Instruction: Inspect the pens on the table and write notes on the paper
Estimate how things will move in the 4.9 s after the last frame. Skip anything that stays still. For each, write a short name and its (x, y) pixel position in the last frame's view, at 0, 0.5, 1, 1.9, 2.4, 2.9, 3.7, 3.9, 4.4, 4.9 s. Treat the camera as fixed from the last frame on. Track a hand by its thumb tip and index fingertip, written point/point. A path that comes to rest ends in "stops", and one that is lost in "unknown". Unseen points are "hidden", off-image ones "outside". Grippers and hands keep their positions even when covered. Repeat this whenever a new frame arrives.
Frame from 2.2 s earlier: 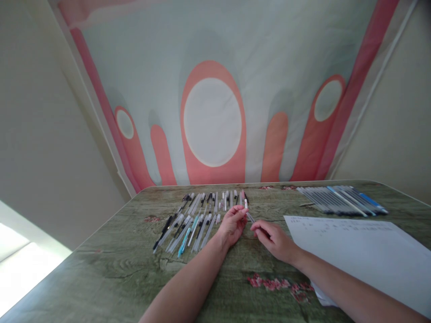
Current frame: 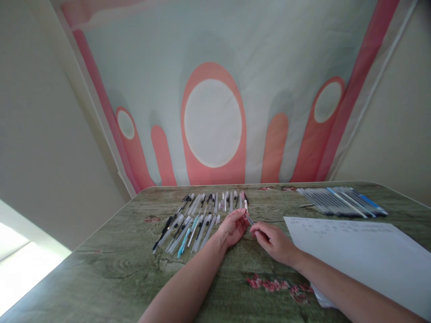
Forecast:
clear pen with white cap: (252, 224) (252, 221) (254, 220) (255, 219) (255, 222) (251, 222) (253, 216) (250, 215) (253, 214) (253, 214)
left hand: (244, 211)/(245, 211) (242, 208)/(244, 210) (218, 212)/(219, 212) (221, 214)/(222, 210) (239, 208)/(236, 205) (241, 209)/(238, 206) (258, 219)/(244, 206) (252, 214)/(238, 205) (256, 218)/(242, 205) (256, 217)/(242, 205)
right hand: (258, 234)/(252, 235) (258, 231)/(253, 232) (258, 228)/(254, 228) (258, 228)/(254, 228) (257, 230)/(252, 217) (257, 231)/(250, 219) (258, 225)/(255, 214) (258, 224)/(255, 217) (261, 224)/(255, 220) (261, 225)/(255, 221)

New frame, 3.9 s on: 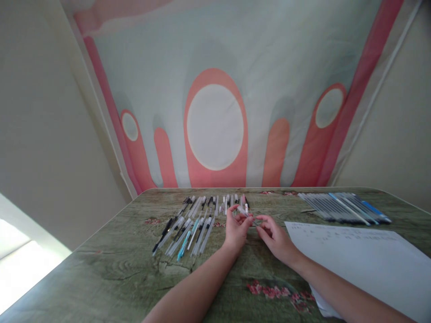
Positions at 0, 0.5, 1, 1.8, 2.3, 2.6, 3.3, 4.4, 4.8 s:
clear pen with white cap: (251, 219) (254, 218) (254, 217) (248, 210) (298, 198) (302, 200) (306, 201) (302, 204) (302, 204)
left hand: (253, 218)/(239, 208) (257, 222)/(242, 208) (257, 221)/(243, 208) (248, 213)/(236, 202) (259, 221)/(254, 213) (260, 224)/(255, 214) (261, 225)/(256, 216) (252, 225)/(253, 220) (209, 220)/(211, 220)
right hand: (259, 228)/(256, 221) (261, 228)/(255, 224) (262, 229)/(256, 225) (265, 223)/(264, 228) (306, 208)/(310, 212) (312, 210)/(316, 213) (318, 211)/(321, 212) (287, 218)/(291, 221) (273, 222)/(274, 224)

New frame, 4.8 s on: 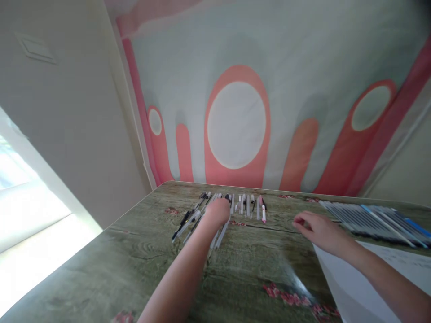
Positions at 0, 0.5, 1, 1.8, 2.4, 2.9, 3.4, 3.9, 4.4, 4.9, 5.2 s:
clear pen with black grip: (223, 233) (223, 233) (222, 234) (238, 230) (249, 211) (218, 196) (220, 196) (221, 198) (250, 209) (256, 210) (255, 210)
left hand: (227, 215)/(229, 215) (227, 227)/(226, 219) (226, 229)/(228, 223) (241, 227)/(242, 216) (246, 203)/(245, 202) (216, 193)/(217, 194) (218, 193)/(219, 193) (221, 194)/(224, 198) (247, 203)/(247, 207) (253, 208)/(254, 209) (252, 209)/(256, 208)
right hand: (295, 225)/(295, 228) (252, 236)/(250, 238) (253, 238)/(252, 239) (253, 233)/(253, 238) (262, 218)/(256, 224) (264, 218)/(258, 217) (262, 220)/(256, 219) (261, 220)/(256, 220) (270, 215)/(267, 206) (276, 213)/(273, 203) (275, 212)/(265, 208)

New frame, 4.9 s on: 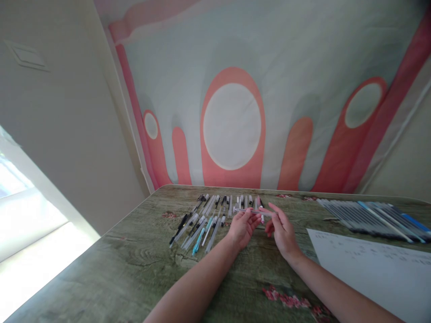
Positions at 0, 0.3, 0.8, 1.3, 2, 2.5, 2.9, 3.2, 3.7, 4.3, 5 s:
clear pen with black grip: (253, 212) (252, 212) (250, 211) (242, 204) (214, 189) (218, 191) (212, 189) (213, 189) (236, 204) (248, 214) (250, 216)
left hand: (250, 210)/(252, 210) (250, 211)/(253, 210) (253, 212)/(259, 213) (241, 203)/(246, 202) (215, 187)/(218, 186) (220, 189)/(223, 189) (214, 187)/(217, 185) (215, 187)/(218, 186) (243, 204)/(243, 205) (258, 217)/(256, 215) (259, 218)/(258, 216)
right hand: (274, 214)/(270, 204) (272, 214)/(263, 209) (266, 218)/(260, 213) (260, 222)/(258, 220) (227, 237)/(217, 229) (229, 243)/(219, 237) (231, 239)/(224, 234) (231, 241)/(225, 241) (260, 222)/(255, 222) (276, 220)/(271, 214) (273, 224)/(266, 216)

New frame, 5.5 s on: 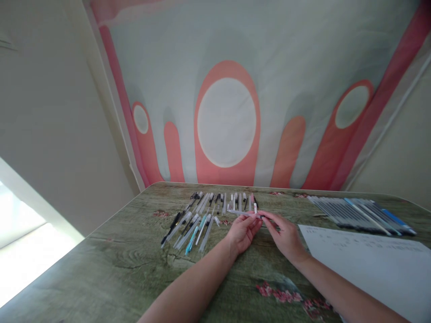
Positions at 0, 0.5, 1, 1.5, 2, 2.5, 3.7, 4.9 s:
left hand: (254, 216)/(253, 214) (255, 217)/(255, 215) (256, 218)/(254, 216) (259, 220)/(257, 218) (262, 224)/(261, 221) (260, 222)/(259, 219) (260, 218)/(259, 216) (261, 219)/(260, 215)
right hand: (267, 222)/(260, 214) (267, 223)/(262, 215) (266, 223)/(263, 220) (266, 222)/(267, 224) (269, 220)/(270, 231) (267, 222)/(269, 233) (270, 217)/(268, 227) (271, 216)/(269, 228)

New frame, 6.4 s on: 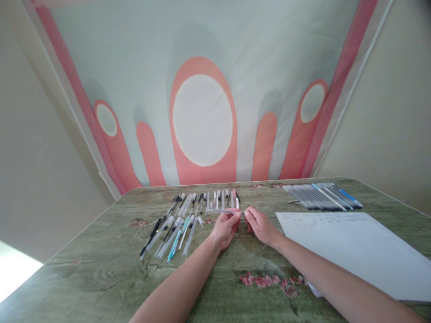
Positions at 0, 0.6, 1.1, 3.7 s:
clear pen with black grip: (226, 211) (244, 215) (271, 184) (315, 209)
left hand: (239, 215)/(238, 211) (242, 214)/(247, 219) (240, 211)/(247, 220) unknown
right hand: (246, 213)/(248, 222) (247, 214)/(242, 202) (264, 188)/(258, 184) (301, 212)/(300, 215)

